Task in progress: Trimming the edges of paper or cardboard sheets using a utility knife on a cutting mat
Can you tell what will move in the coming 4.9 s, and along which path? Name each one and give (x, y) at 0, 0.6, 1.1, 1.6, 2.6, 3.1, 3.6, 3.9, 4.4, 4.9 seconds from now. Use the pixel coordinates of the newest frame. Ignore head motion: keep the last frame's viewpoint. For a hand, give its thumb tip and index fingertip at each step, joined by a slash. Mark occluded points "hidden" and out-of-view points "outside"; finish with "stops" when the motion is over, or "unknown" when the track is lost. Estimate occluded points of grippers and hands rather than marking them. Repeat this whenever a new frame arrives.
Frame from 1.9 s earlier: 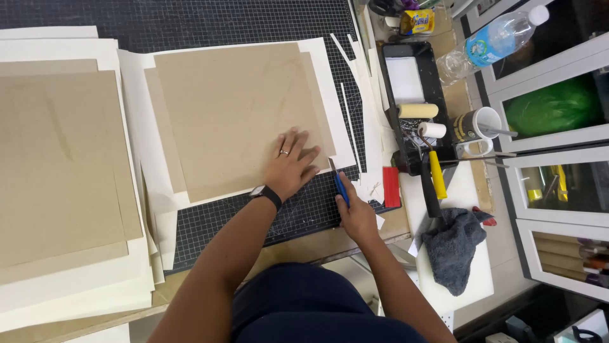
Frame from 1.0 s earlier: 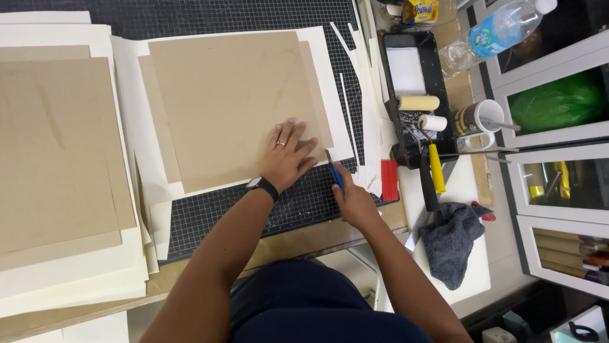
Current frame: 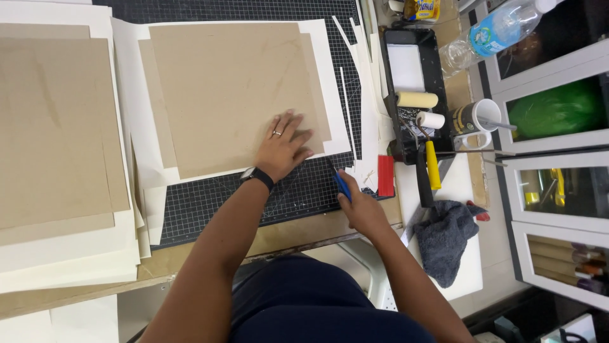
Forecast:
brown cardboard sheet with white backing: (238, 99) (232, 96) (251, 94) (259, 92) (258, 93) (258, 93) (265, 91) (273, 89) (255, 106) (246, 111)
blue utility knife: (342, 183) (317, 137) (341, 95) (289, 197) (286, 197) (296, 207) (317, 178) (324, 155) (348, 119) (347, 179)
left hand: (314, 152)/(312, 131) (219, 172)/(195, 156) (272, 184)/(260, 169) (256, 165)/(254, 143) (257, 166)/(254, 143) (257, 164)/(254, 142) (229, 116)/(220, 96) (211, 80)/(185, 52) (221, 175)/(191, 152) (314, 181)/(317, 161)
right hand: (340, 197)/(340, 176) (317, 152)/(323, 129) (338, 111)/(346, 88) (293, 210)/(286, 184) (291, 208)/(280, 183) (302, 217)/(290, 193) (314, 185)/(316, 173) (321, 158)/(328, 150) (341, 125)/(349, 117) (344, 190)/(352, 165)

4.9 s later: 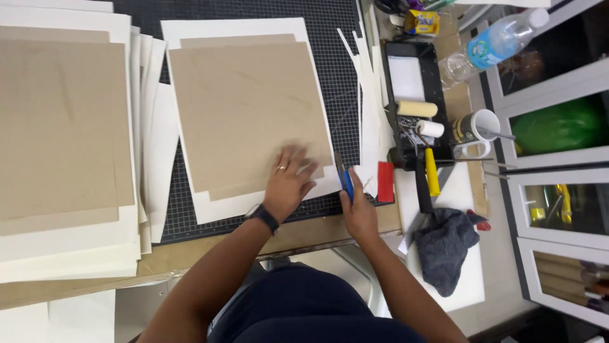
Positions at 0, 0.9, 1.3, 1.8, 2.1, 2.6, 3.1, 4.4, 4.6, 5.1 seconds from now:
blue utility knife: (345, 181) (333, 192) (333, 194) (341, 227) (351, 215) (358, 154) (320, 63) (320, 83) (324, 100) (333, 137)
small white paper corner offcut: hidden (334, 176) (334, 176) (338, 188) (348, 186) stops
left hand: (314, 183)/(317, 163) (322, 175)/(320, 164) (322, 175)/(320, 164) (321, 175)/(320, 164) (320, 175)/(319, 164) (313, 119)/(310, 97) (313, 97)/(306, 78) stops
right hand: (343, 192)/(351, 168) (333, 204)/(335, 183) (334, 209)/(335, 187) (341, 242)/(344, 220) (349, 228)/(352, 205) (353, 167)/(360, 140) (317, 74)/(321, 49) (322, 96)/(321, 78) (326, 112)/(326, 95) (336, 152)/(336, 135)

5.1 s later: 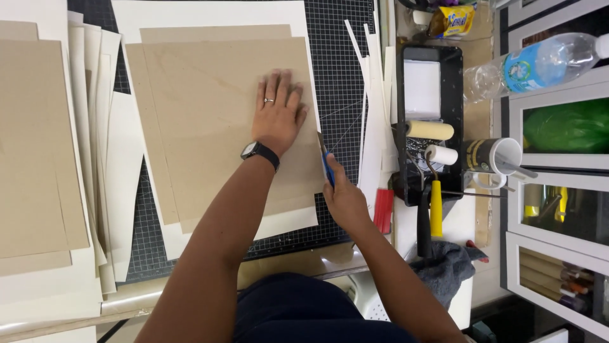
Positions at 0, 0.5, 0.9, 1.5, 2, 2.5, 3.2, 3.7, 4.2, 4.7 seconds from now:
brown cardboard sheet with white backing: (225, 124) (227, 122) (228, 125) (228, 127) (228, 126) (226, 124) (226, 125) (230, 126) (228, 126) (228, 140)
blue utility knife: (327, 166) (332, 178) (333, 140) (323, 126) (324, 143) (327, 164) (331, 190) (335, 212) (340, 230) (366, 201)
thin white paper strip: hidden hidden hidden hidden hidden hidden hidden (317, 117) (334, 123) (347, 115)
left hand: (308, 109)/(300, 88) (305, 107)/(301, 87) (309, 134)/(303, 108) (310, 134)/(302, 110) (310, 134)/(302, 109) (309, 133)/(302, 109) (309, 133)/(302, 110) (309, 131)/(302, 108) (308, 132)/(303, 111) (254, 214)/(253, 201)
right hand: (329, 185)/(330, 163) (329, 192)/(336, 166) (328, 154)/(336, 126) (322, 141)/(321, 115) (326, 160)/(324, 137) (327, 179)/(326, 156) (331, 207)/(332, 184) (333, 229)/(337, 202) (340, 248)/(341, 220) (361, 214)/(367, 186)

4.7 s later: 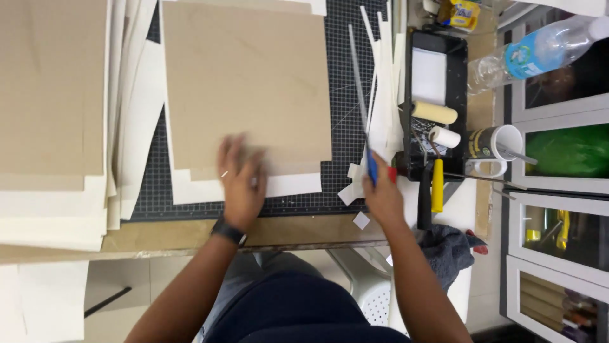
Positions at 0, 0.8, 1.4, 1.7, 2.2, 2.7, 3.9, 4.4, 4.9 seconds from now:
brown cardboard sheet with white backing: (247, 90) (268, 79) (268, 82) (267, 82) (266, 83) (266, 85) (272, 84) (190, 56) (195, 99)
blue utility knife: (371, 166) (308, 201) (253, 211) (253, 208) (252, 206) (256, 207) (293, 184) (331, 198) (313, 197)
thin white paper strip: (359, 86) (365, 71) stops
left hand: (263, 168)/(264, 152) (266, 194)/(259, 173) (247, 148)/(253, 127) (248, 149)/(254, 128) (247, 149)/(253, 128) (247, 149)/(252, 128) (231, 77)/(190, 65) (171, 111)/(171, 105) (253, 195)/(256, 188)
right hand: (365, 179)/(373, 152) (300, 216)/(309, 185) (251, 227)/(257, 197) (252, 224)/(258, 195) (253, 223)/(255, 194) (257, 224)/(256, 194) (285, 196)/(299, 173) (325, 202)/(348, 184) (305, 209)/(317, 183)

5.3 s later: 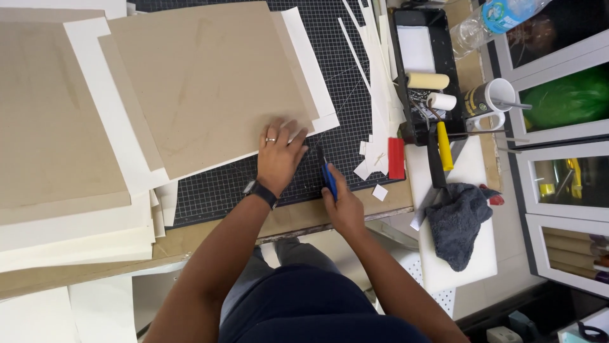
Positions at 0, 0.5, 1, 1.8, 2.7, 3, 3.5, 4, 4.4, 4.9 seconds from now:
brown cardboard sheet with white backing: (207, 88) (211, 90) (210, 91) (213, 88) (216, 93) (215, 94) (216, 97) (215, 93) stops
blue utility knife: (328, 177) (328, 153) (326, 148) (347, 161) (374, 106) (313, 41) (297, 30) (295, 33) (307, 65) (321, 102)
small white rectangular paper offcut: hidden (329, 123) (329, 123) (337, 127) (364, 113) stops
left hand: (305, 146)/(306, 130) (307, 138)/(304, 129) (308, 137)/(305, 129) (310, 134)/(305, 129) (295, 77)/(291, 62) (292, 56)/(286, 38) (291, 55)/(283, 44) stops
right hand: (326, 190)/(331, 164) (327, 164)/(327, 138) (329, 162)/(325, 138) (350, 173)/(346, 148) (369, 118)/(376, 90) (312, 52)/(315, 26) (297, 41)/(297, 17) (299, 49)/(295, 26) (312, 80)/(307, 57) (326, 118)/(324, 94)

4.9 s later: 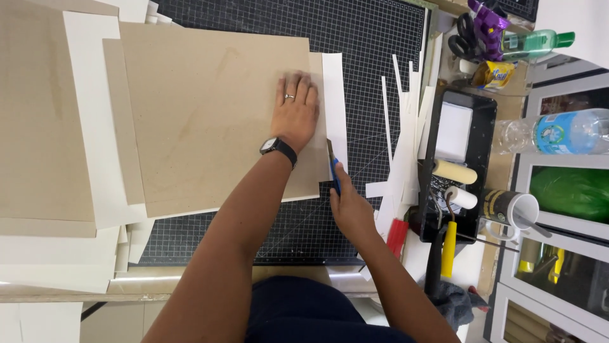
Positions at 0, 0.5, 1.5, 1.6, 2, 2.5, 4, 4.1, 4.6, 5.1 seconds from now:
brown cardboard sheet with white backing: (219, 120) (218, 118) (219, 126) (223, 124) (253, 129) (286, 138) (282, 140) (283, 140) (281, 137) (285, 131)
blue utility knife: (335, 172) (338, 206) (384, 179) (378, 182) (349, 197) (335, 206) (278, 247) (279, 248) (287, 255) (317, 257)
wide white paper strip: (336, 116) (336, 116) (369, 152) (376, 169) stops
left hand: (318, 105)/(313, 88) (317, 102)/(313, 85) (166, 176)/(135, 164) (156, 162)/(113, 146) (212, 169)/(176, 147) (244, 195)/(244, 174) (256, 202)/(253, 176) (256, 202)/(253, 176) (256, 200)/(253, 174) (244, 153)/(237, 130)
right hand: (334, 192)/(340, 165) (334, 223)/(340, 197) (376, 191)/(390, 166) (368, 196)/(385, 171) (342, 208)/(359, 181) (326, 220)/(341, 190) (283, 270)/(280, 241) (285, 269)/(279, 240) (295, 276)/(286, 246) (301, 275)/(327, 234)

